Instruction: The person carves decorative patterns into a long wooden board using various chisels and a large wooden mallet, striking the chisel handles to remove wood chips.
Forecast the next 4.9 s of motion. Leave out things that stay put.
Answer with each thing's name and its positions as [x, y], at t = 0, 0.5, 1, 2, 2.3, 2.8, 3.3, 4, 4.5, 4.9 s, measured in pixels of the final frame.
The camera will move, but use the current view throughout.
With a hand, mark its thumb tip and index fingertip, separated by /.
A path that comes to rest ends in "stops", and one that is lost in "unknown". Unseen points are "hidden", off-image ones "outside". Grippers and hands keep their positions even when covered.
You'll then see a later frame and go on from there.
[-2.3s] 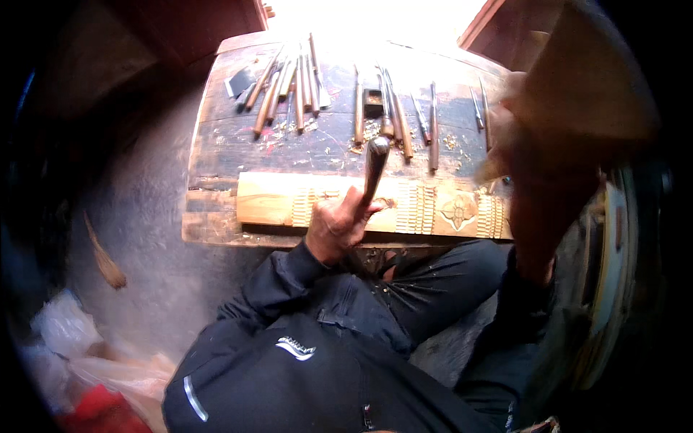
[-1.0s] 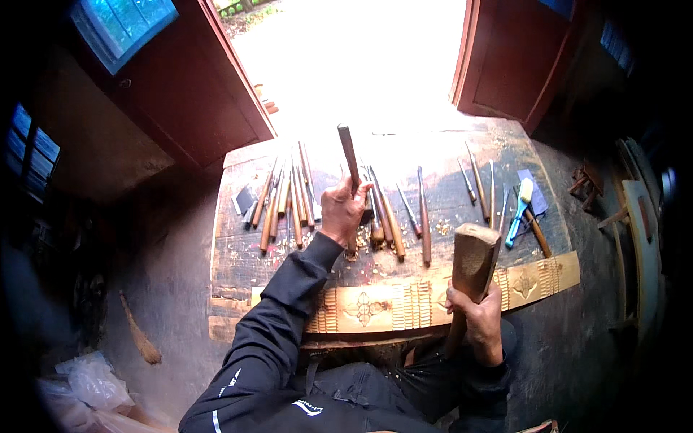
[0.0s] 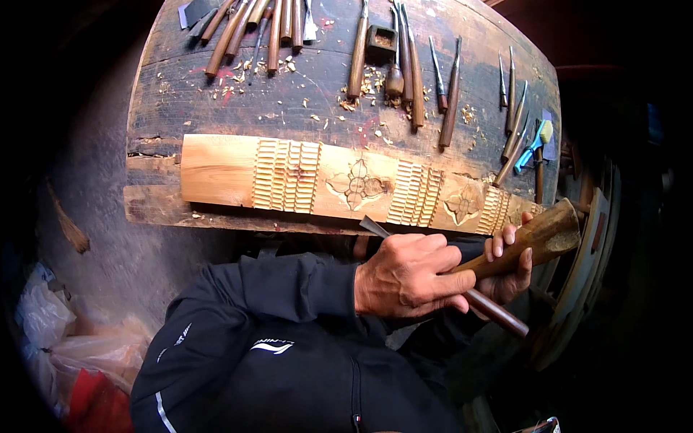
flat chisel with dark wooden handle: [446, 278] [449, 252] [452, 247] [457, 225] [454, 226] [437, 291] [433, 280] [441, 274] stops
large wooden mallet: [527, 241] [533, 238] [535, 237] [640, 258] [612, 244] [576, 313] [554, 307] [558, 305] [559, 307] [570, 333]
left hand: [466, 312]/[466, 278] [473, 278]/[459, 249] [473, 276]/[465, 242] [473, 252]/[457, 210] [469, 254]/[453, 213] [448, 320]/[444, 282] [445, 312]/[440, 273] [453, 306]/[446, 267] [454, 303]/[448, 265] [456, 301]/[449, 264]
right hand: [530, 252]/[524, 211] [527, 248]/[522, 209] [527, 251]/[521, 212] [596, 263]/[627, 248] [589, 261]/[625, 248] [553, 284]/[599, 264] [523, 285]/[571, 262] [523, 280]/[569, 260] [523, 282]/[570, 261] [543, 304]/[592, 288]

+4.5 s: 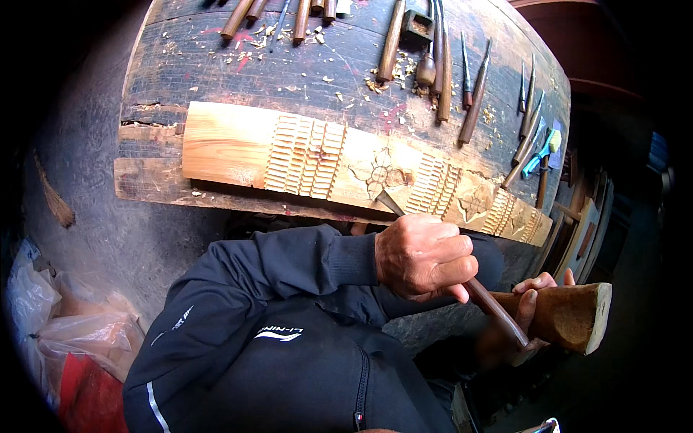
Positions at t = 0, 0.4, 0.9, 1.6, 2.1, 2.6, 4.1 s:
flat chisel with dark wooden handle: [457, 272] [459, 269] [459, 271] [457, 270] [457, 271] [457, 270] [470, 254]
large wooden mallet: [558, 314] [565, 339] [562, 336] [569, 358] [567, 353] [565, 353] [578, 315]
left hand: [469, 303]/[465, 265] [471, 301]/[466, 264] [469, 304]/[466, 266] [468, 304]/[461, 269] [469, 307]/[465, 268] [470, 305]/[467, 267] [480, 285]/[473, 246]
right hand: [529, 288]/[571, 273] [546, 311]/[587, 300] [540, 305]/[587, 297] [561, 339]/[597, 332] [558, 330]/[597, 322] [555, 331]/[596, 322] [572, 314]/[593, 328]

